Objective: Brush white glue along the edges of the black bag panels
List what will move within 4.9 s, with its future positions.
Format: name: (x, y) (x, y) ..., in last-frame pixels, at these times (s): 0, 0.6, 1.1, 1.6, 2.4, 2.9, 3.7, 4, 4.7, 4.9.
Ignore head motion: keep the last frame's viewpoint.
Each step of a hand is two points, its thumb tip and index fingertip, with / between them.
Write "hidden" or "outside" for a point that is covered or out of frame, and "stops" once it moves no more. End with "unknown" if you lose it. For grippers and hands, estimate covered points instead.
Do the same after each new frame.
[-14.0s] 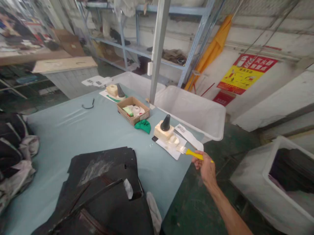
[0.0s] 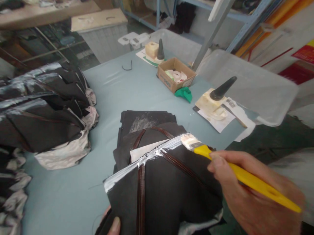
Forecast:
yellow-handled paintbrush: (235, 171) (168, 212) (179, 184) (183, 182) (171, 210) (195, 185) (228, 151) (208, 133) (197, 129) (211, 135)
black bag panel with brown zippers: hidden hidden (164, 199) (164, 199) (160, 206) (163, 210) (163, 194) (161, 192) (168, 192) (170, 193)
right hand: (217, 153)/(213, 161) (162, 203)/(157, 210) (173, 175)/(172, 186) (175, 174)/(174, 185) (161, 197)/(161, 207) unknown

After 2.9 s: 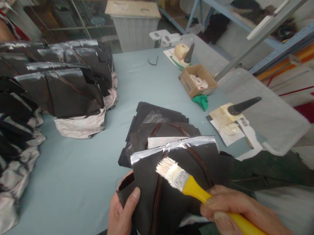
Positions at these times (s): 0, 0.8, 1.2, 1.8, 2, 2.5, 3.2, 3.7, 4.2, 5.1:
yellow-handled paintbrush: (228, 171) (259, 153) (241, 134) (230, 130) (245, 137) (232, 136) (236, 138) (237, 157) (228, 170) (201, 152)
black bag panel with brown zippers: (174, 193) (171, 182) (168, 180) (176, 181) (179, 182) (181, 181) (183, 180) (180, 181) (179, 181) (176, 180)
left hand: (137, 185)/(133, 174) (137, 175)/(129, 172) (139, 172)/(129, 173) (143, 175)/(129, 172) (143, 176)/(129, 174) (144, 175)/(130, 172) (142, 172)/(130, 168) (139, 174)/(131, 169) unknown

